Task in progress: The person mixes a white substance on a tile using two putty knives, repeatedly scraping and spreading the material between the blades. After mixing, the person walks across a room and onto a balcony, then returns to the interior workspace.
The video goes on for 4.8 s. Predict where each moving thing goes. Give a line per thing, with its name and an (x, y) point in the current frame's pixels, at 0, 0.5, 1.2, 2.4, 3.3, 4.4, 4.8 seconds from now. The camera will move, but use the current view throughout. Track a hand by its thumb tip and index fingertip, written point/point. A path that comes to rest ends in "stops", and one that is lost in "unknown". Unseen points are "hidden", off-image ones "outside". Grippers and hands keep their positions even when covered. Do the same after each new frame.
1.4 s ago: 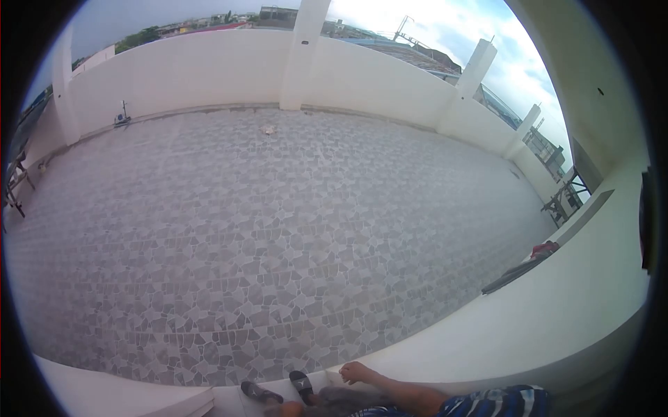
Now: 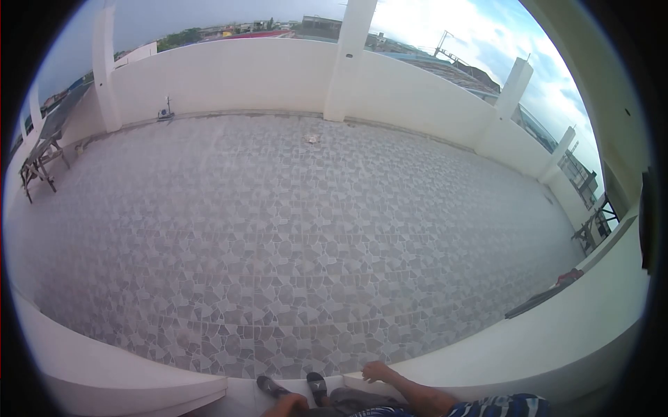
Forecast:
left hand: (303, 407)/(302, 409) (301, 409)/(299, 409) (300, 402)/(299, 401) (307, 404)/(306, 400) (277, 383)/(272, 383) (233, 397)/(230, 398) (221, 389)/(222, 387)
right hand: (361, 378)/(359, 374) (360, 369)/(359, 374) (361, 371)/(361, 373) (362, 368)/(362, 372) (365, 380)/(363, 372) (331, 366)/(333, 365) (296, 343)/(295, 347)

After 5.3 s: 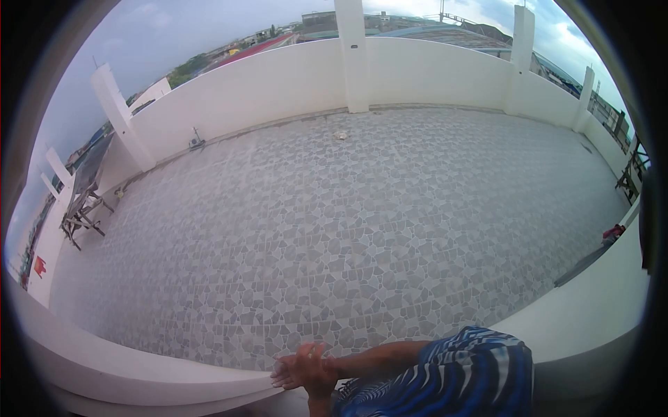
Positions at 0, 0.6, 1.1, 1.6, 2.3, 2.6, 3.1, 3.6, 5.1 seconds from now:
left hand: (327, 358)/(317, 348) outside/(305, 405) outside outside outside outside outside outside outside
right hand: (284, 356)/(277, 364) outside outside outside outside outside outside outside outside

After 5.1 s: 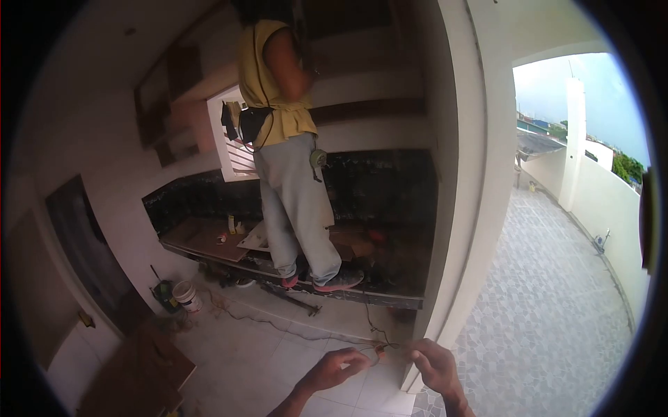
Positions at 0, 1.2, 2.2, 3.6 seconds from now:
left hand: (364, 367)/(366, 364) (143, 188)/(127, 134) (180, 247)/(171, 216) outside
right hand: (415, 352)/(410, 346) (532, 227)/(523, 195) (382, 262)/(379, 240) outside

